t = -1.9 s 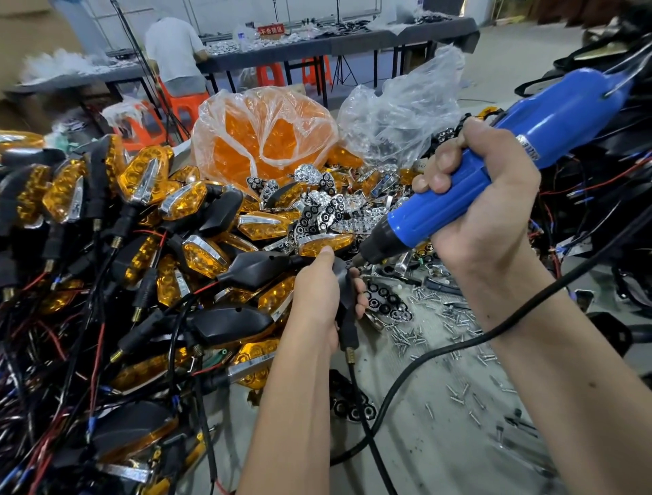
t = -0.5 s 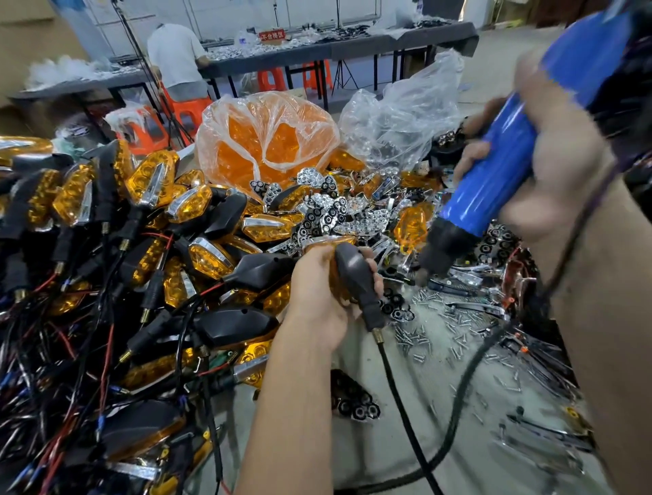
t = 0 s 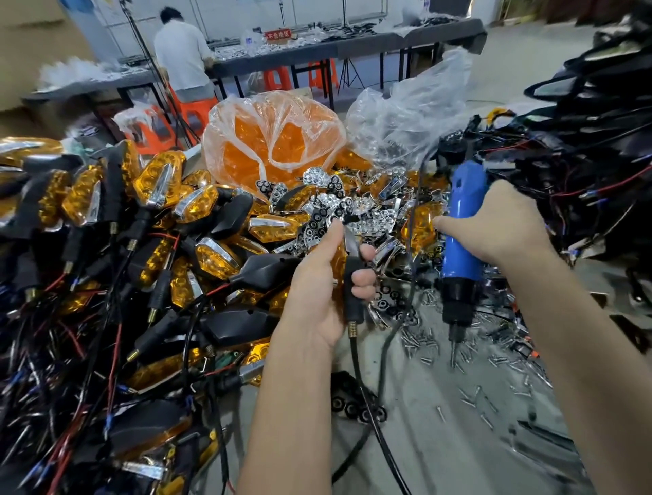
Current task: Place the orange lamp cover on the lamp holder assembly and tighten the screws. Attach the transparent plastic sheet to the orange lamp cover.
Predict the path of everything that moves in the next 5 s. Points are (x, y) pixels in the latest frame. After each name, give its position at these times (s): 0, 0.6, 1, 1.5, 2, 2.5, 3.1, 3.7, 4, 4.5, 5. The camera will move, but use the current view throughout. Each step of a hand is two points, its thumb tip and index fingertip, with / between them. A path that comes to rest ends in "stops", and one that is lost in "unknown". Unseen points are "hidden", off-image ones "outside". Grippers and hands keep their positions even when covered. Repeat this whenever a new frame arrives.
blue electric screwdriver: (465, 245) (450, 285) stops
assembled orange and black turn signal lamp: (348, 267) (355, 250) (233, 143) (102, 185) (110, 178) stops
orange lamp cover: (422, 227) (422, 227) (422, 227) (422, 227) (422, 227) (416, 223) (406, 204) (366, 247) (356, 239) (356, 210) (364, 211)
silvery plastic trim strip: hidden hidden hidden hidden hidden hidden hidden (410, 263) (402, 208) (380, 221) (374, 212)
left hand: (346, 222)/(359, 245) (303, 189)/(353, 210) (176, 194)/(187, 193) (86, 256)/(83, 235) (229, 211)/(230, 200) (354, 241)/(367, 237) (369, 224)/(368, 227) (354, 224)/(348, 230) (338, 233)/(340, 232) (340, 235)/(337, 215) (333, 227)/(347, 209)
right hand: (432, 220)/(483, 212) (319, 230)/(343, 240) (224, 88)/(246, 139) (105, 154)/(97, 133) (308, 183)/(302, 189) (414, 245)/(419, 217) (410, 194)/(402, 180) (412, 260)/(386, 258) (403, 209)/(402, 198) (395, 226)/(387, 203) (398, 215)/(390, 217)

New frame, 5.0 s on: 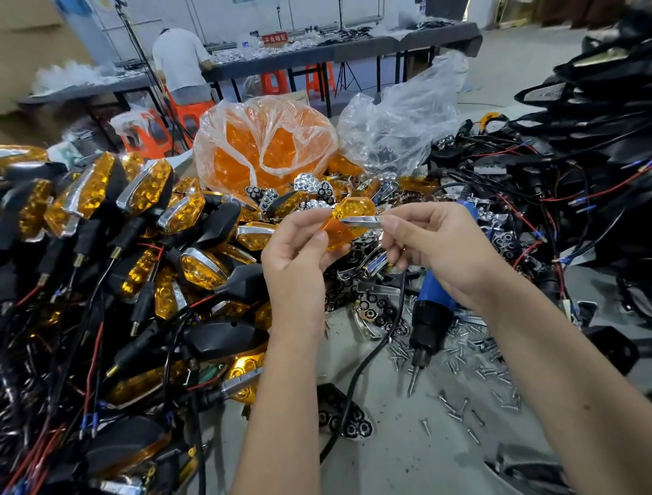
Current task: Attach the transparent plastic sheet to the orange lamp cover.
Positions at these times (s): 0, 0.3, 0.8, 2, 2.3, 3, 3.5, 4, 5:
orange lamp cover: (348, 220) (351, 222) (348, 231) (347, 242) (337, 243) (344, 257) (347, 257) (351, 264) (359, 227)
silvery plastic trim strip: (361, 220) (359, 235) (362, 241) (354, 246) (355, 243) (355, 265) (367, 266) (368, 271) (360, 211)
left hand: (319, 236)/(332, 218) (320, 233)/(333, 217) (322, 238)/(337, 223) (323, 240)/(335, 225) (357, 243)/(338, 228) (364, 271)/(350, 255) (369, 276)/(353, 252) (372, 288)/(354, 265) (354, 233)/(349, 228)
right hand: (384, 224)/(377, 226) (381, 236)/(376, 235) (374, 241)/(376, 230) (373, 242)/(375, 244) (369, 241)/(377, 243) (361, 274)/(360, 255) (368, 273)/(364, 257) (370, 275)/(363, 258) (363, 233)/(361, 233)

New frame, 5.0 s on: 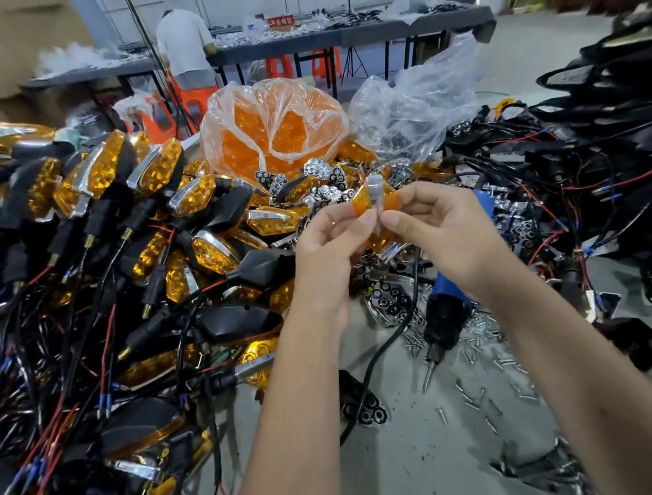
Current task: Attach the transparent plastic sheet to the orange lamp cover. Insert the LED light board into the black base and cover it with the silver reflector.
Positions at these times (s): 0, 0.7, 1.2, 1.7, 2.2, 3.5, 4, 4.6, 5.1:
orange lamp cover: (376, 212) (386, 240) (392, 240) (390, 259) (388, 258) (458, 456) stops
silvery plastic trim strip: (376, 196) (366, 234) (375, 246) (374, 244) (376, 238) (459, 475) stops
black wired lamp base with LED board: hidden hidden hidden hidden hidden hidden hidden (530, 213) (528, 197)
left hand: (371, 217)/(366, 213) (379, 246)/(370, 232) (379, 246)/(376, 228) (396, 250)/(382, 239) (399, 242)/(373, 231) (360, 249)/(365, 240) (385, 230)/(392, 227) (522, 210)/(540, 212) (502, 188)/(504, 209)
right hand: (381, 218)/(378, 217) (385, 252)/(371, 236) (385, 260)/(379, 244) (384, 268)/(380, 253) (387, 263)/(386, 252) (387, 253)/(370, 201) (417, 215)/(410, 189) (544, 198)/(543, 205) (548, 183)/(544, 195)

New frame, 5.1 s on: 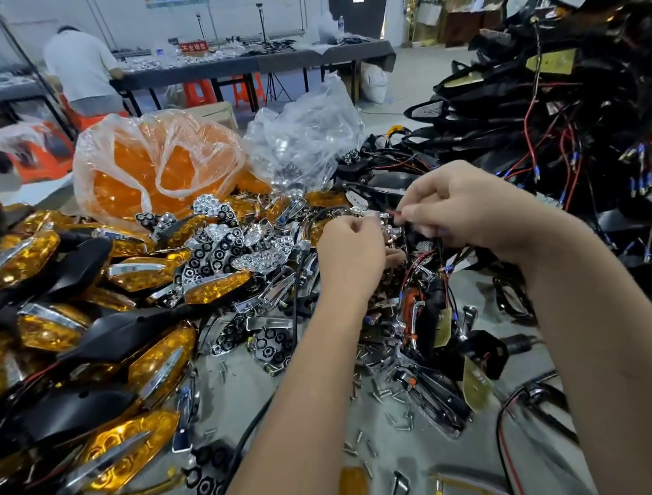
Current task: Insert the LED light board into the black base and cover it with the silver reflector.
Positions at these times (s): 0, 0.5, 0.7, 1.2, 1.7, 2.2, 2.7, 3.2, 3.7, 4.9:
black wired lamp base with LED board: (390, 227) (376, 265) (363, 231) (287, 251) (259, 282) (253, 288) (241, 292) (250, 290) (247, 319) (245, 320)
left hand: (369, 218)/(376, 238) (387, 248)/(390, 260) (363, 248)/(371, 256) (285, 291)/(303, 302) (255, 288)/(277, 294) (248, 292)/(267, 304) (236, 293)/(262, 292) (241, 297)/(261, 293) (198, 283)/(241, 270) (227, 301)/(247, 281)
right hand: (403, 213)/(400, 225) (399, 265)/(387, 280) (389, 211)/(396, 229) (264, 238)/(277, 239) (243, 257)/(235, 260) (245, 254)/(230, 267) (233, 260)/(215, 263) (244, 262)/(226, 267) (232, 287)/(218, 302) (232, 290)/(216, 296)

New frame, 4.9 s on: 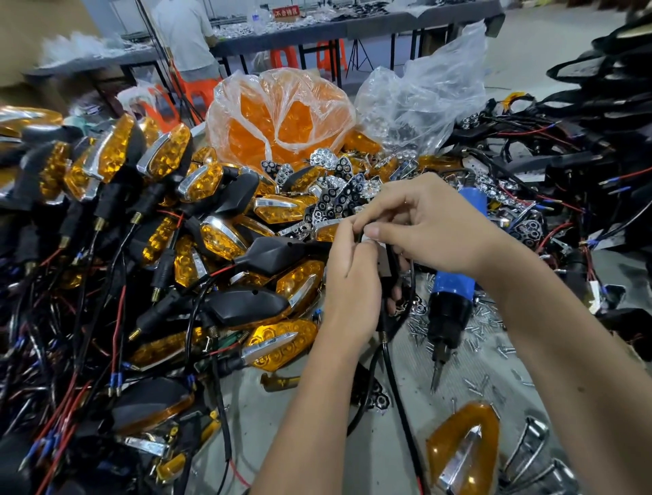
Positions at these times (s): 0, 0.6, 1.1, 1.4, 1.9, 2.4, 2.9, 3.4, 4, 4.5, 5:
black wired lamp base with LED board: (381, 257) (385, 257) (361, 250) (362, 249) (368, 251) (382, 263) (379, 265) (378, 265) (359, 246) (360, 246) (368, 232)
silver reflector with round holes: hidden (349, 193) (349, 194) (405, 184) (396, 210) (377, 243) (373, 250) (372, 252) (353, 237) (355, 243) (363, 226)
left hand: (369, 237)/(390, 221) (376, 241)/(396, 258) (357, 242)/(378, 247) (354, 242)/(379, 250) (360, 242)/(380, 246) (379, 230)/(400, 227) (363, 235)/(386, 228) (358, 239)/(382, 226) (339, 234)/(358, 215) (328, 226)/(378, 203) (349, 212)/(356, 218)
right hand: (369, 229)/(358, 231) (378, 223)/(378, 225) (344, 193)/(346, 179) (410, 159)/(423, 168) (403, 206)/(402, 183) (374, 238)/(365, 206) (369, 246)/(359, 215) (367, 249)/(354, 221) (352, 244)/(354, 208) (360, 247)/(362, 244) (368, 231)/(369, 234)

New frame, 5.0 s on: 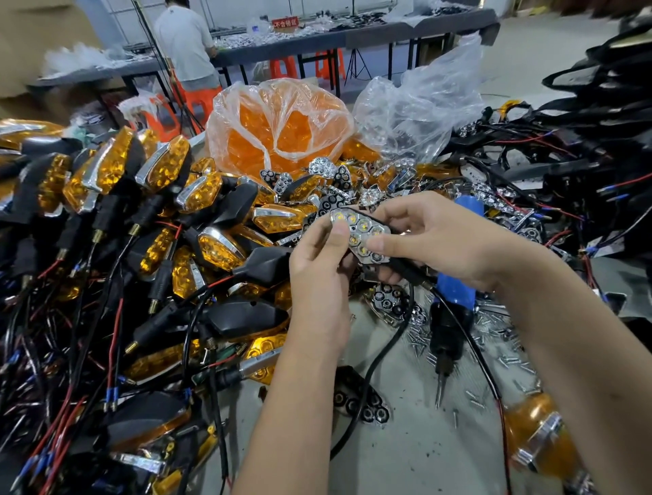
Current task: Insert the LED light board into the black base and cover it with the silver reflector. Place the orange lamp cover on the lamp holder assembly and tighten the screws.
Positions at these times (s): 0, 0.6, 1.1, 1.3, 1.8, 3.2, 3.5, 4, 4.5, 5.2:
orange lamp cover: (540, 436) (540, 436) (540, 436) (540, 436) (540, 436) (541, 440) (494, 379) (456, 194) (380, 256) (359, 259)
silvery plastic trim strip: (538, 440) (538, 440) (538, 440) (538, 440) (538, 440) (542, 449) (495, 395) (429, 321) (377, 261) (368, 264)
black wired lamp base with LED board: (367, 241) (367, 240) (362, 244) (370, 239) (358, 243) (398, 228) (408, 255) (369, 281) (368, 285) (360, 281)
silver reflector with round holes: (362, 236) (362, 234) (357, 239) (365, 235) (353, 239) (396, 214) (405, 247) (368, 273) hidden hidden
left hand: (347, 222)/(355, 228) (348, 224)/(360, 215) (344, 221)/(356, 225) (352, 218)/(363, 223) (341, 220)/(351, 231) (412, 189)/(433, 182) (424, 219)/(442, 214) (388, 254)/(383, 256) (374, 248)/(395, 252) (358, 247)/(378, 246)
right hand: (367, 241)/(368, 244) (373, 244)/(378, 243) (366, 249)/(366, 251) (372, 245)/(382, 248) (367, 247)/(363, 250) (548, 449)/(509, 402) (522, 454)/(491, 401) (453, 168)/(439, 172) (382, 259)/(366, 241) (356, 260)/(351, 220)

